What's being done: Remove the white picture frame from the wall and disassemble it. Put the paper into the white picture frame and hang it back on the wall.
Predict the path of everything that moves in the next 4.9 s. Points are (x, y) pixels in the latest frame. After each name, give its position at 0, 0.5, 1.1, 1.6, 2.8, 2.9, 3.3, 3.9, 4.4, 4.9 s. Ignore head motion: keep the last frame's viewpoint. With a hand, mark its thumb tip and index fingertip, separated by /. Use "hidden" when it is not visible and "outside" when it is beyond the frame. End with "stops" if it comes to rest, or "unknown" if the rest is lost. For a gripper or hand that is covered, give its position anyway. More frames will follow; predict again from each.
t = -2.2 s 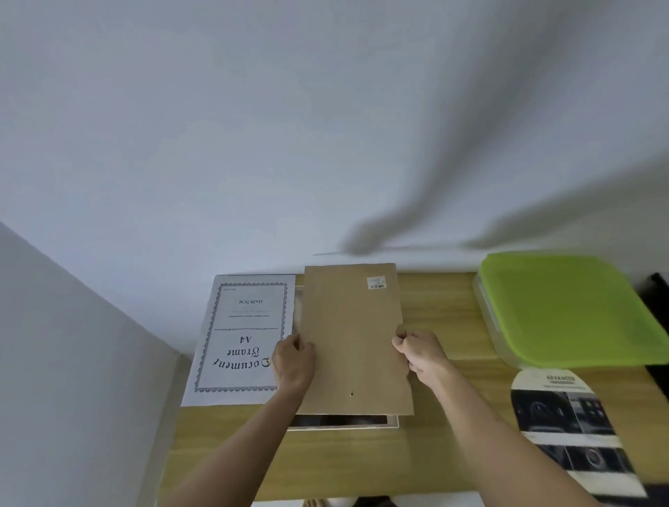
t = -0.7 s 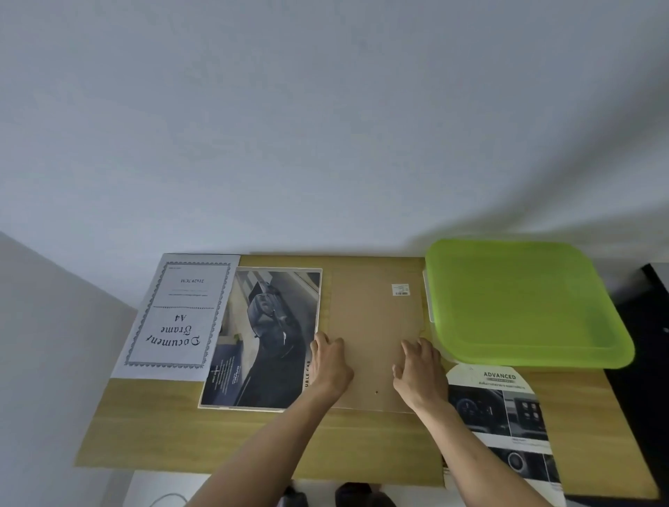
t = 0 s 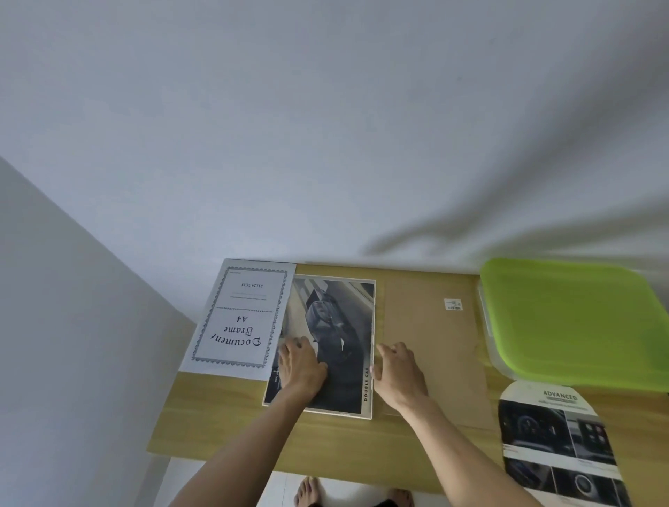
large dark car poster: (326, 343) (325, 341) (329, 341) (349, 322) (552, 451) (564, 448) (551, 441) (555, 437) (566, 421) (566, 421)
left hand: (324, 361)/(305, 338) (306, 377)/(288, 359) (300, 382)/(288, 360) (290, 371)/(285, 360) (498, 443)/(504, 423) (515, 442)/(518, 417) (551, 484)/(534, 428) (543, 462)/(532, 421) (405, 389)/(390, 366) (242, 364)/(235, 333)
right hand: (374, 362)/(379, 342) (338, 372)/(367, 362) (350, 357)/(360, 349) (355, 369)/(361, 353) outside outside (636, 494)/(637, 451) (625, 475)/(632, 441) (455, 396)/(458, 367) (279, 365)/(283, 339)

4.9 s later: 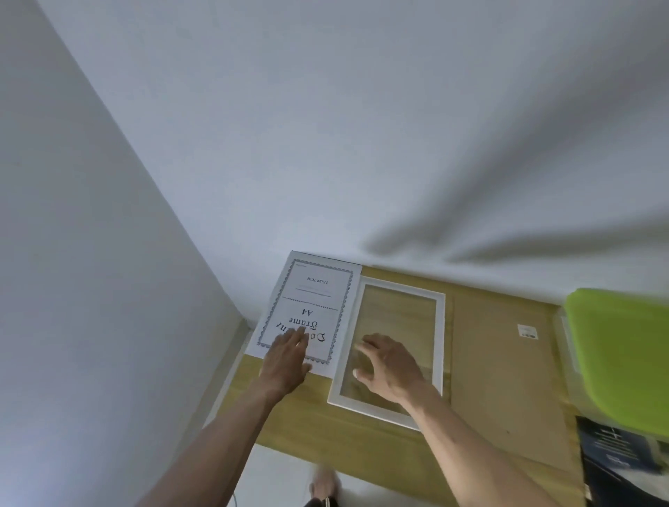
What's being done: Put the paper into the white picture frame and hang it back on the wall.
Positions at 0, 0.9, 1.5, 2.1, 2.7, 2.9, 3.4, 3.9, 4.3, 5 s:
Document Frame A4 paper: (308, 310) (301, 293) (332, 249) (383, 342) (386, 349) (387, 351) (390, 348) stops
left hand: (312, 357)/(306, 325) (283, 318)/(276, 318) (285, 231)/(282, 212) (335, 314)/(352, 290) (360, 323)/(355, 309) (363, 328)/(353, 321) (363, 332)/(358, 311) (365, 336)/(359, 312) (364, 348)/(361, 306) (361, 357)/(361, 308)
right hand: (355, 365)/(357, 339) (323, 322)/(321, 314) (380, 222)/(384, 216) (427, 339)/(432, 325) (432, 347)/(431, 337) (423, 344)/(424, 327) (424, 344)/(424, 323) (406, 348)/(421, 321) (405, 349)/(421, 321) (409, 358)/(423, 327)

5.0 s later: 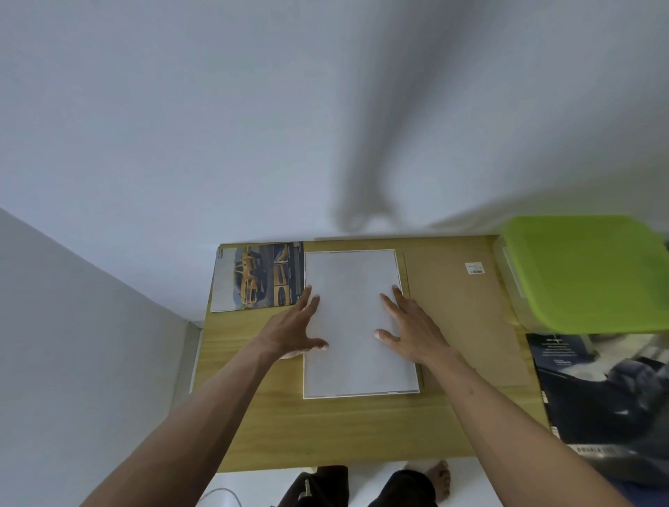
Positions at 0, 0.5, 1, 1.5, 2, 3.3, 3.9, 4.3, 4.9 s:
large brown backing board: (464, 314) (464, 314) (487, 320) (491, 324) (415, 309) (361, 327) stops
left hand: (329, 344)/(316, 291) (435, 329)/(417, 306) (453, 338)/(425, 322) (435, 340)/(426, 324) (366, 342)/(366, 306) (315, 350)/(310, 342) (309, 336)/(328, 278) (315, 323)/(329, 275) (325, 317)/(317, 302)
right hand: (377, 330)/(384, 293) (487, 339)/(497, 315) (515, 349)/(519, 326) (517, 348)/(523, 327) (440, 342)/(450, 311) (398, 358)/(409, 321) (400, 354)/(383, 281) (399, 349)/(381, 275) (394, 326)/(393, 317)

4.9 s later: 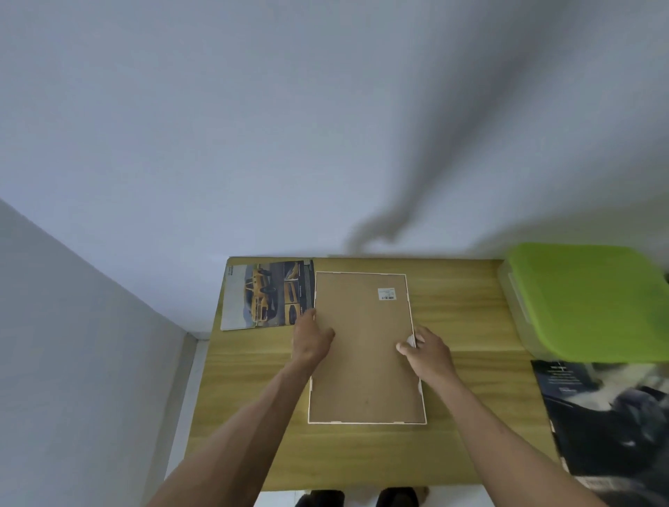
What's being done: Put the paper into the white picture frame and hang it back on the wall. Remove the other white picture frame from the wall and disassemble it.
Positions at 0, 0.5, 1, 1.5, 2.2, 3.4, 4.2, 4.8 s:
large brown backing board: (365, 345) (387, 327) (498, 325) hidden hidden hidden hidden hidden
large white picture frame: (365, 346) (386, 328) (483, 317) outside outside outside outside outside
left hand: (332, 335)/(324, 320) (351, 318)/(344, 282) (479, 303)/(498, 261) outside outside outside unknown
right hand: (401, 347)/(401, 338) (431, 332)/(440, 317) (535, 255)/(515, 240) outside outside outside unknown

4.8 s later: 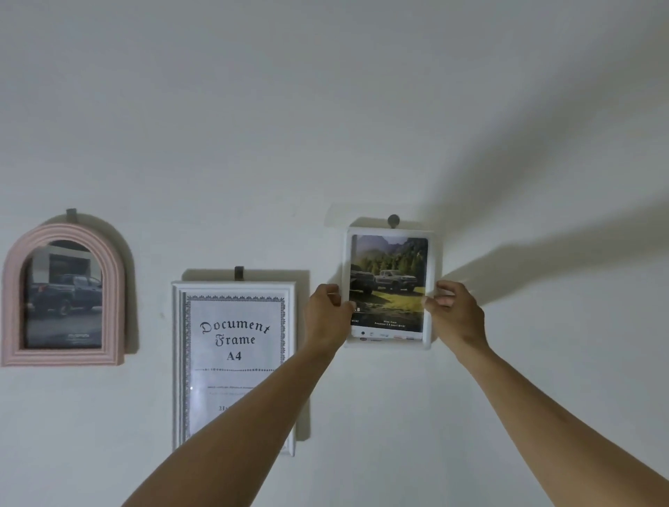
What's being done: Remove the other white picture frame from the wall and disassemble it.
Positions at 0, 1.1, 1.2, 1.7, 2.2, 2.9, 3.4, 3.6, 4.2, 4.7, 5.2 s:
small white rounded picture frame: (388, 287) (279, 368) (247, 391) outside outside outside outside outside outside outside outside
truck photo with specification back: (388, 286) (280, 366) (248, 390) outside hidden hidden hidden hidden hidden hidden hidden
left hand: (350, 302)/(337, 288) (232, 385)/(233, 372) (196, 410)/(200, 397) outside outside outside outside outside outside outside outside
right hand: (426, 300)/(436, 287) (332, 372)/(338, 357) (303, 397)/(309, 384) outside/(137, 501) outside outside outside outside outside outside outside

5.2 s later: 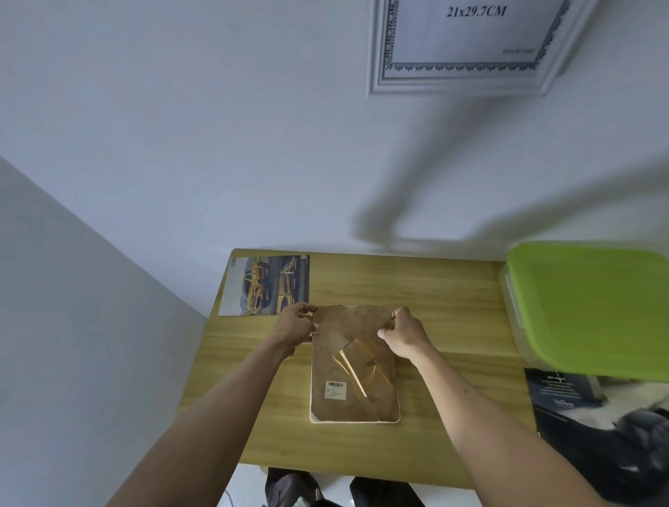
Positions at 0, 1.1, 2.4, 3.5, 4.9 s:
truck photo with specification back: hidden (361, 362) (353, 367) (523, 442) (602, 435)
small worn brown backing board: (354, 363) (452, 336) (459, 328) stops
left hand: (316, 331)/(319, 313) (430, 332)/(432, 316) (322, 375)/(320, 347) (465, 424)/(468, 416) (404, 350)/(388, 327)
right hand: (382, 331)/(394, 317) (483, 331)/(498, 311) (384, 361)/(390, 351) (554, 443)/(554, 434) (444, 350)/(447, 335)

